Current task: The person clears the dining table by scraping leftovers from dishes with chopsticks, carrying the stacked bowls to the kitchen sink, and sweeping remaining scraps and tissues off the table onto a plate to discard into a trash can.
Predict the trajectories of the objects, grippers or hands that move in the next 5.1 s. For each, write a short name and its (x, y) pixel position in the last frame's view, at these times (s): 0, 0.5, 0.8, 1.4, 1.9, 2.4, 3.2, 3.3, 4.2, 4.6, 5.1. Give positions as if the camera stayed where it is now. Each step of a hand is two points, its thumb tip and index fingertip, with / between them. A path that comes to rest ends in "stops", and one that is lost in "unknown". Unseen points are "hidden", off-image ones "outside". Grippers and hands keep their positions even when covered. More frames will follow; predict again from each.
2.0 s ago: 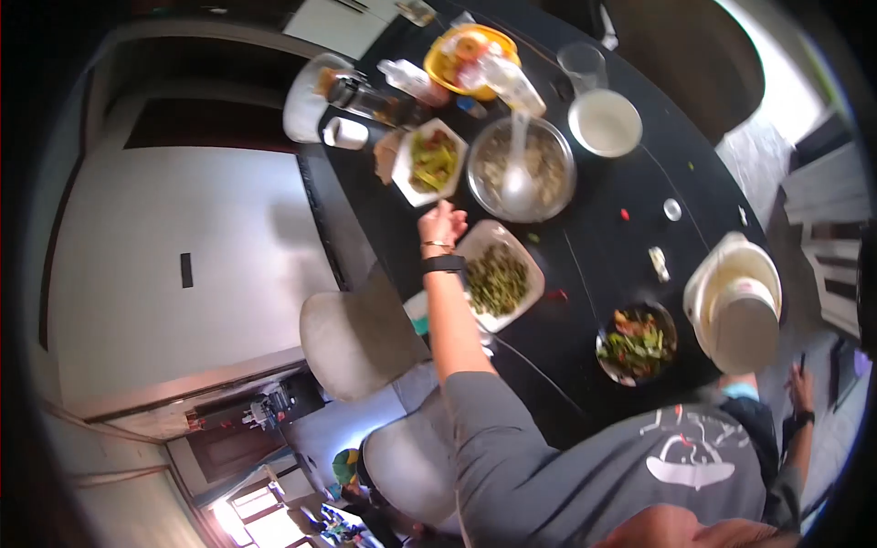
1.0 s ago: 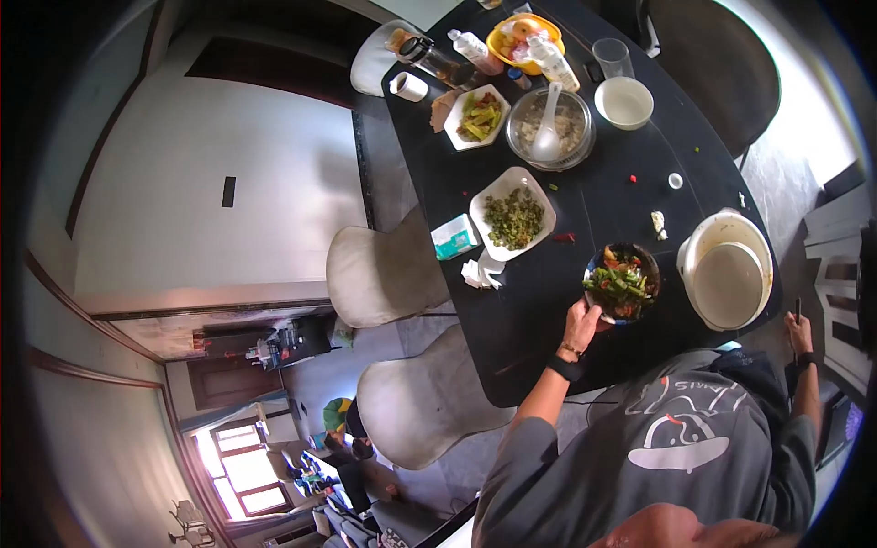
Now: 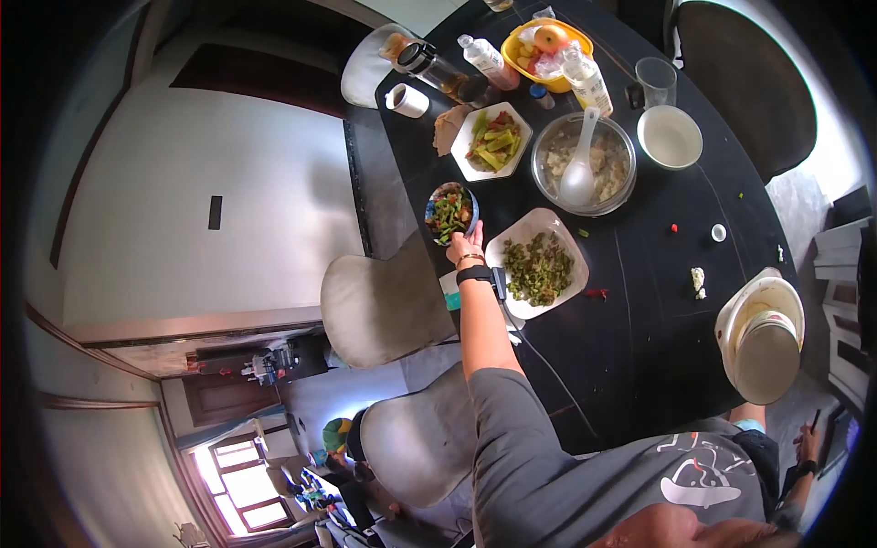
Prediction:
teal and white tissue pack: (451, 292) (451, 292) (472, 284) (436, 259) stops
crumpled white tissues: (514, 329) (514, 329) (514, 329) (514, 329) (516, 330) (572, 351) stops
stack of dirty white bowls with paper tub: (762, 337) (762, 337) (762, 337) (762, 337) (762, 337) (762, 337) (759, 336) (753, 334) (779, 325) (845, 238) hidden
dark chopsticks: (815, 419) (808, 414) (813, 393) (811, 394) (811, 380) (816, 370) (813, 309) (810, 309) hidden hidden hidden
left hand: (456, 233)/(460, 226) (450, 242)/(456, 242) (471, 316)/(453, 270) (453, 286)/(435, 275) (521, 333)/(515, 328) (518, 298)/(526, 300) (749, 381)/(721, 338) (752, 375)/(729, 340) (789, 347)/(774, 328) unknown
right hand: (807, 413)/(802, 422) (804, 412)/(799, 422) (804, 399)/(801, 409) (804, 399)/(802, 408) (803, 385)/(802, 397) (815, 366)/(807, 379) (807, 318)/(808, 325) (806, 319)/(804, 321) (820, 300)/(814, 300) unknown

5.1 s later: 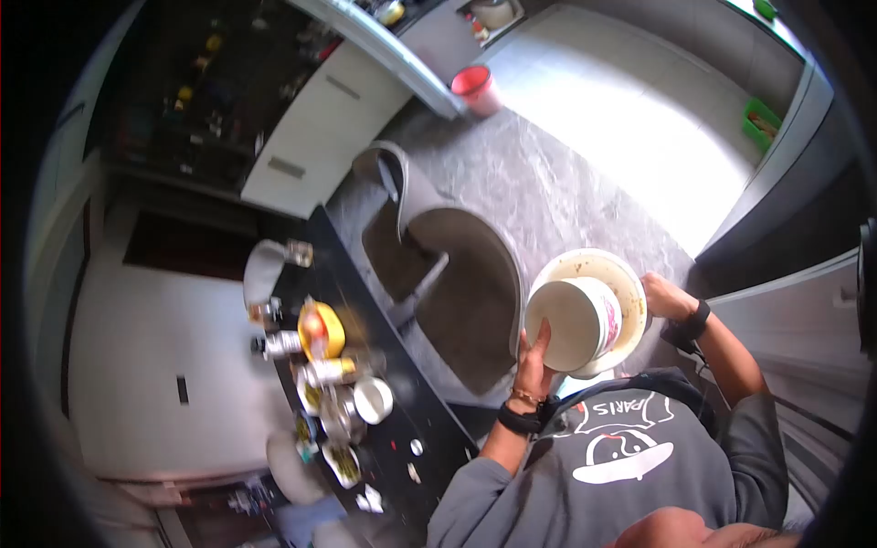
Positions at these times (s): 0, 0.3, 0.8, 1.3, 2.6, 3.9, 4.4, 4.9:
stack of dirty white bowls with paper tub: (584, 315) (585, 198) (594, 73) (595, 7) outside outside outside outside
left hand: (544, 322)/(550, 310) (543, 169)/(554, 171) (560, 41)/(567, 50) outside outside outside outside outside
right hand: (635, 303)/(631, 298) (628, 185)/(630, 183) (624, 59)/(627, 66) outside/(620, 7) outside (715, 27)/(717, 30) (713, 13)/(716, 17) outside

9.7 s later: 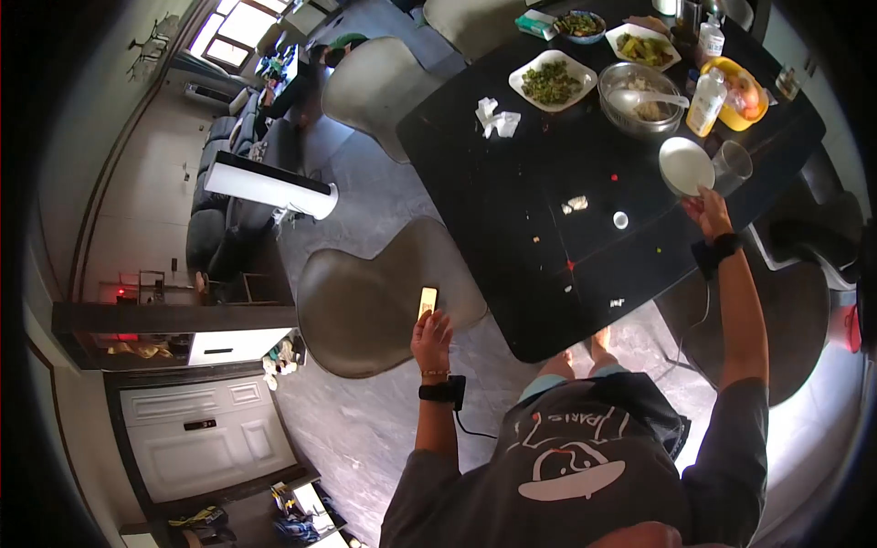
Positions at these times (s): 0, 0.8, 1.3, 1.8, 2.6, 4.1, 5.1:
dark brown pair of chopsticks: hidden (434, 129) (456, 151) (453, 156) (644, 279) (652, 236) (635, 240)
plastic drink bottle with white and yellow label: (707, 101) (707, 101) (707, 101) (707, 101) (707, 101) (707, 101) (575, 153)
left hand: (429, 319)/(428, 311) (415, 188)/(413, 181) (455, 144)/(454, 143) (451, 144)/(449, 142) (569, 195)/(573, 193) (698, 99)/(690, 64) (573, 165)/(597, 123)
right hand: (700, 184)/(692, 185) (642, 270)/(640, 262) (572, 345)/(575, 336) (559, 330)/(564, 318) (617, 312)/(628, 309) (630, 263)/(645, 257) (600, 241)/(617, 227)

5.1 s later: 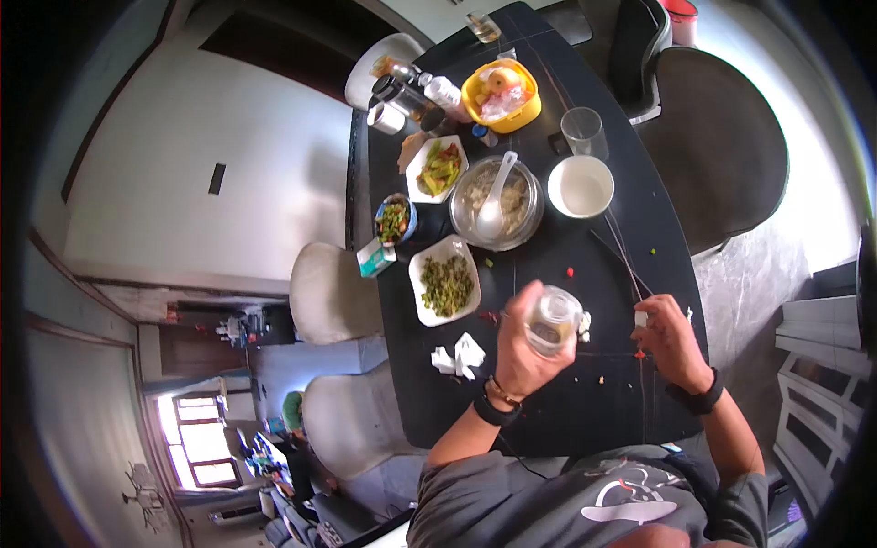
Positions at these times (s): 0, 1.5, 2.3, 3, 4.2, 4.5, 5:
plastic drink bottle with white and yellow label: (551, 321) (619, 456) (629, 467) (662, 424) (532, 131) (524, 129) (524, 129)
white bottle cap: (640, 319) (624, 505) (640, 507) (704, 446) (518, 109) (499, 104) (499, 104)
left hand: (568, 334)/(537, 287) (617, 491)/(615, 461) (636, 505)/(644, 462) (690, 453)/(689, 421) (462, 315)/(467, 310) (459, 313)/(459, 312) (446, 325)/(445, 319)
right hand: (646, 332)/(642, 309) (638, 509)/(635, 487) (651, 512)/(646, 498) (699, 457)/(712, 439) (509, 116)/(514, 103) (508, 135)/(504, 108) (636, 304)/(640, 287)

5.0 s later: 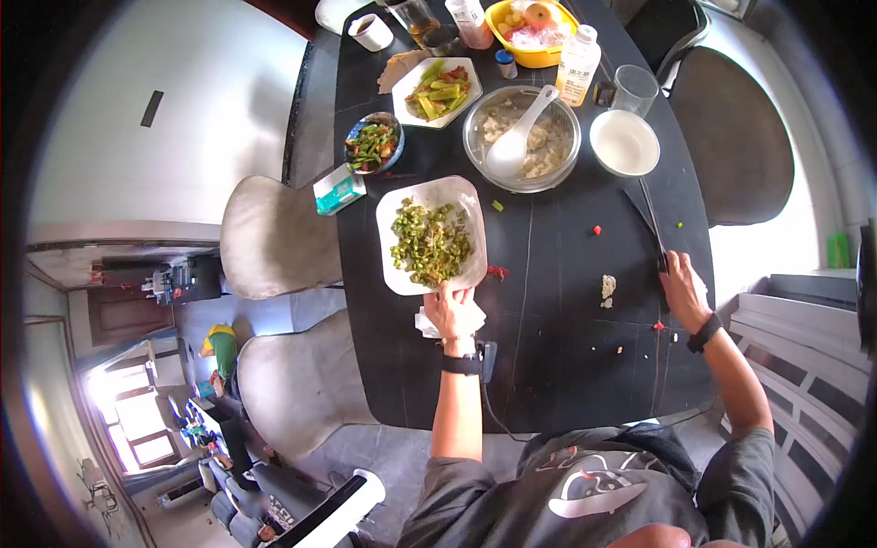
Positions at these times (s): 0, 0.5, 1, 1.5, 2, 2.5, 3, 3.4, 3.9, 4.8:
white square plate of chopped green beans: (432, 236) (480, 440) (534, 479) (565, 438) (612, 419) (592, 441) (575, 434) (561, 442) (542, 439) (539, 433)
dark brown pair of chopsticks: (650, 223) (680, 191) (630, 307) (663, 321) (669, 347) (594, 445) (656, 306) (571, 439) (683, 228) (537, 423)
small whitish food scrap: (607, 290) (607, 290) (607, 290) (607, 290) (607, 290) (607, 290) (607, 290) (607, 290) (607, 290) (551, 433)
left hand: (443, 281)/(437, 273) (481, 483)/(475, 470) (529, 506)/(523, 495) (554, 464)/(550, 455) (596, 436)/(593, 426) (581, 459)/(579, 448) (568, 455)/(564, 449) (560, 463)/(556, 455) (538, 466)/(535, 458) (538, 454)/(534, 447)
right hand: (666, 277)/(672, 260) (715, 246)/(707, 219) (692, 333)/(676, 318) (706, 357)/(698, 344) (702, 393)/(697, 374) (639, 450)/(624, 446) (696, 350)/(686, 333) (615, 449)/(595, 445) (708, 288)/(705, 260) (586, 433)/(566, 425)

